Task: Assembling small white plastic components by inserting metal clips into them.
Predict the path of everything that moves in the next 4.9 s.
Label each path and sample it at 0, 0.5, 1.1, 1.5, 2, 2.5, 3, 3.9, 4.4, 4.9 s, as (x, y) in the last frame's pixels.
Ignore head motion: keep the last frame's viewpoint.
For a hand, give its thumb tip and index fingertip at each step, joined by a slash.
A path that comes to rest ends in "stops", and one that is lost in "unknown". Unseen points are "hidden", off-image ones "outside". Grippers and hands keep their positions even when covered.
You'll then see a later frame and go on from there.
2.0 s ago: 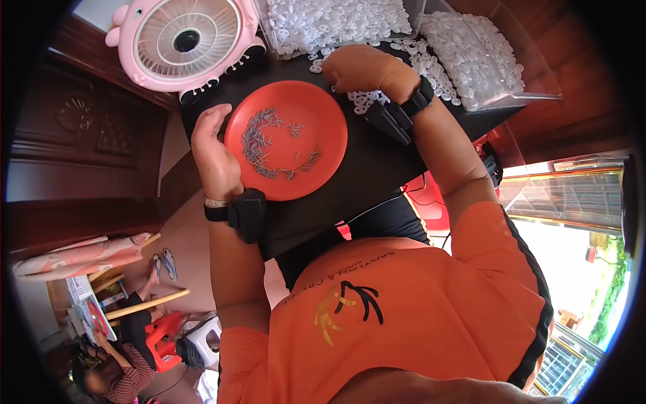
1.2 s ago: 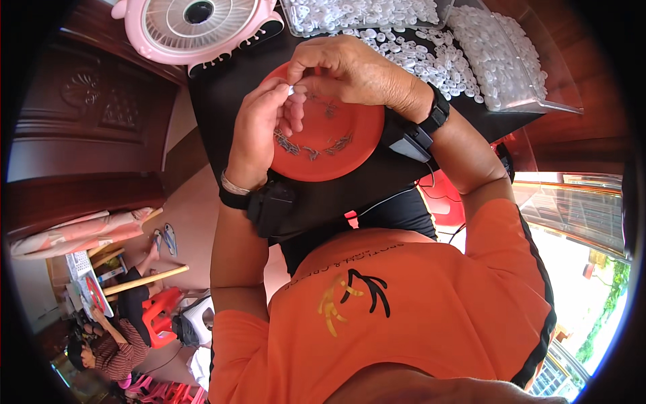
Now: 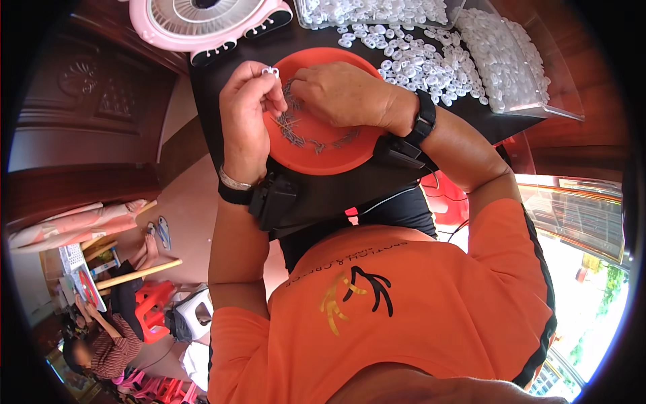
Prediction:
small white plastic insert: (272, 72) (293, 79) (303, 85) (308, 91) (301, 86) (300, 85) (291, 77) (298, 82) stops
white oval plastic shell: hidden hidden hidden hidden hidden (342, 41) (298, 69) (299, 71) (305, 57) (303, 67)
left hand: (264, 75)/(273, 80) (293, 81)/(296, 87) (301, 84)/(300, 96) (303, 88)/(304, 99) (294, 86)/(298, 100) (298, 84)/(302, 96) (281, 79)/(297, 81) (290, 82)/(302, 87) (290, 82)/(299, 93) (293, 84)/(299, 97)
right hand: (310, 103)/(305, 96) (310, 64)/(301, 63) (304, 75)/(308, 82) (306, 81)/(313, 79) (367, 41)/(366, 35) (340, 38)/(336, 32) (306, 67)/(297, 65) (307, 74)/(294, 70) (309, 54)/(296, 52) (306, 61)/(299, 65)

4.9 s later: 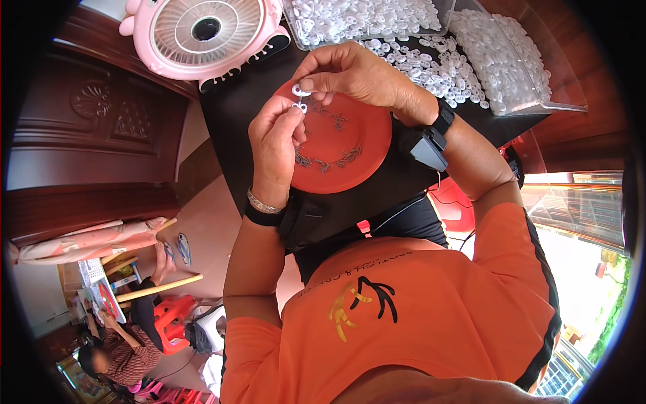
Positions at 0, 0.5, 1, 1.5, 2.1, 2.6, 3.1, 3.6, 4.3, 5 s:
white oval plastic shell: (301, 91) (301, 93) (296, 99) (297, 101) (297, 103) (300, 105) hidden hidden hidden hidden
small white plastic insert: hidden hidden hidden hidden hidden hidden hidden hidden (332, 54) (301, 104)
left hand: (294, 108)/(301, 120) (294, 109)/(300, 123) (295, 108)/(301, 124) (284, 103)/(299, 107) (280, 103)/(297, 107) (283, 104)/(301, 108) (276, 105)/(294, 108) (294, 104)/(306, 109) (287, 95)/(302, 98) (292, 101)/(305, 105)
right hand: (303, 86)/(298, 89) (302, 90)/(297, 91) (301, 101)/(297, 97) (307, 117)/(293, 99) (302, 120)/(290, 99) (300, 117)/(298, 105) outside (366, 54)/(365, 51) (337, 50)/(341, 47) (308, 101)/(298, 94)

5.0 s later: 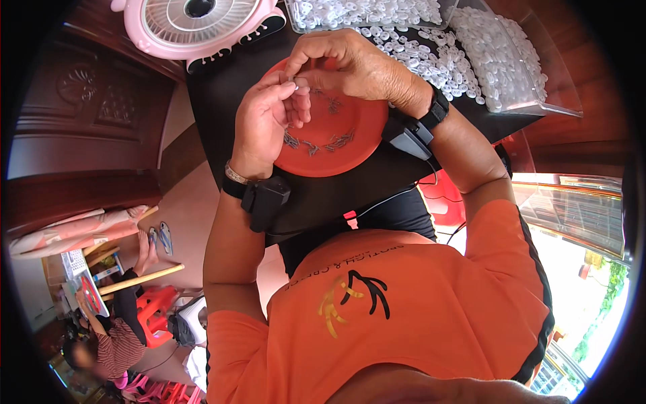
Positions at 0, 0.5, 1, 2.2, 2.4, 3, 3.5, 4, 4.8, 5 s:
small white plastic insert: (295, 86) (293, 92) (276, 78) (287, 81) (286, 79) (292, 86) (292, 86) (294, 84) (291, 82) (281, 80)
thin metal pin: hidden hidden hidden hidden (294, 72) hidden hidden (295, 77) (284, 74) (280, 73)
white oval plastic shell: hidden hidden hidden hidden hidden hidden hidden (359, 44) (291, 71) (290, 75)
left hand: (285, 82)/(298, 87) (284, 84)/(300, 96) (271, 76)/(284, 90) (283, 83)/(296, 95) (282, 82)/(294, 95) (290, 85)/(303, 100) (290, 86)/(301, 101) (292, 86)/(301, 102) (286, 84)/(303, 92) (273, 84)/(291, 89)
right hand: (302, 83)/(292, 74) (299, 85)/(290, 77) (329, 91)/(326, 86) (302, 62)/(299, 65) (295, 62)/(299, 69) (291, 74)/(300, 79) (290, 78)/(297, 83) (361, 43)/(357, 37) (296, 67)/(290, 67) (300, 73)/(296, 72)

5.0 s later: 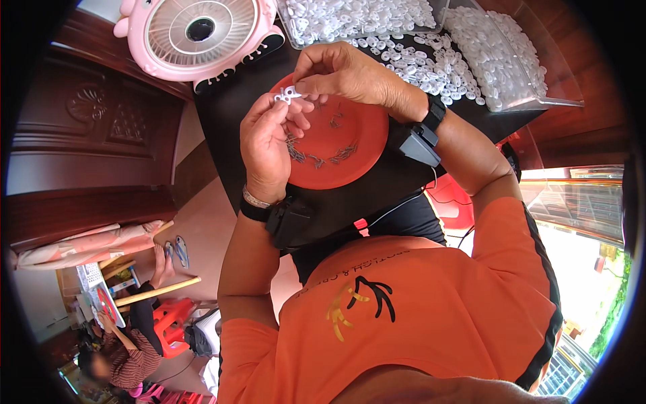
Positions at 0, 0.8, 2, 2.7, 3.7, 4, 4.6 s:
small white plastic insert: (283, 99) (290, 102) (289, 102) (292, 103) (291, 106) (298, 105) (296, 105)
right hand: (300, 90)/(298, 89) (297, 83)/(290, 81) (297, 104)/(289, 95) (302, 109)/(286, 93) (300, 118)/(282, 102) (297, 121)/(288, 102) (292, 120)/(291, 105)

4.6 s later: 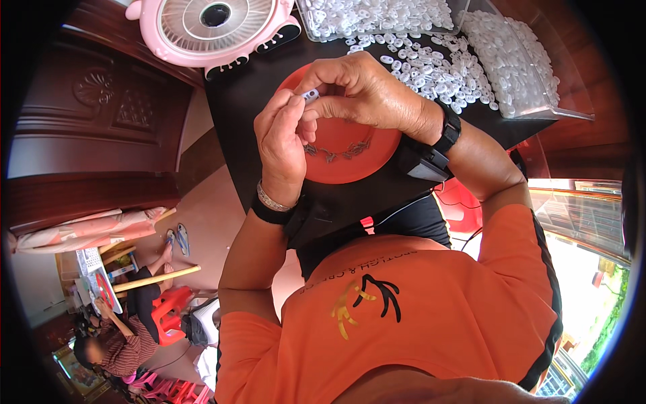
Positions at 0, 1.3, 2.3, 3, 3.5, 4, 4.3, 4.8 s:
small white plastic insert: hidden hidden (336, 71) (306, 93) (284, 88) (281, 87) (294, 91) (306, 92)
left hand: (295, 96)/(306, 111) (306, 97)/(318, 105) (314, 93)/(324, 102) (293, 91)/(307, 96) (279, 90)/(287, 91) (277, 88)/(284, 91) (291, 91)/(297, 98) (303, 92)/(310, 103)
right hand: (308, 112)/(308, 97) (393, 44)/(391, 41) (340, 68)/(340, 63) (314, 95)/(307, 86) (316, 101)/(310, 90) (326, 115)/(327, 105) (325, 93)/(322, 82) (314, 73)/(316, 78)

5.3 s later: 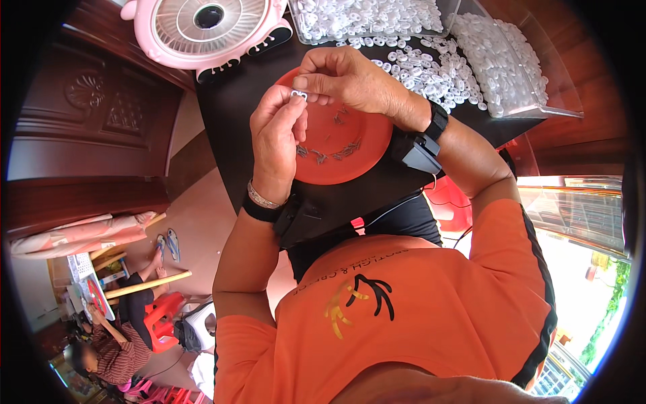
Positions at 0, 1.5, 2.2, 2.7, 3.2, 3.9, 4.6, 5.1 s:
white oval plastic shell: hidden hidden (341, 57) (310, 88) (313, 84) (309, 89) (294, 89) (291, 92)
left hand: (297, 94)/(304, 105) (294, 98)/(300, 109) (298, 98)/(305, 107) (297, 98)/(306, 109) (296, 98)/(306, 108) (302, 101)/(308, 111) (284, 95)/(299, 97) (281, 94)/(293, 97)
right hand: (296, 83)/(307, 90) (325, 50)/(328, 54) (344, 56)/(336, 51) (313, 85)/(302, 84) (317, 81)/(303, 79) (313, 88)/(303, 86) (306, 104)/(289, 85) (301, 110)/(284, 83)

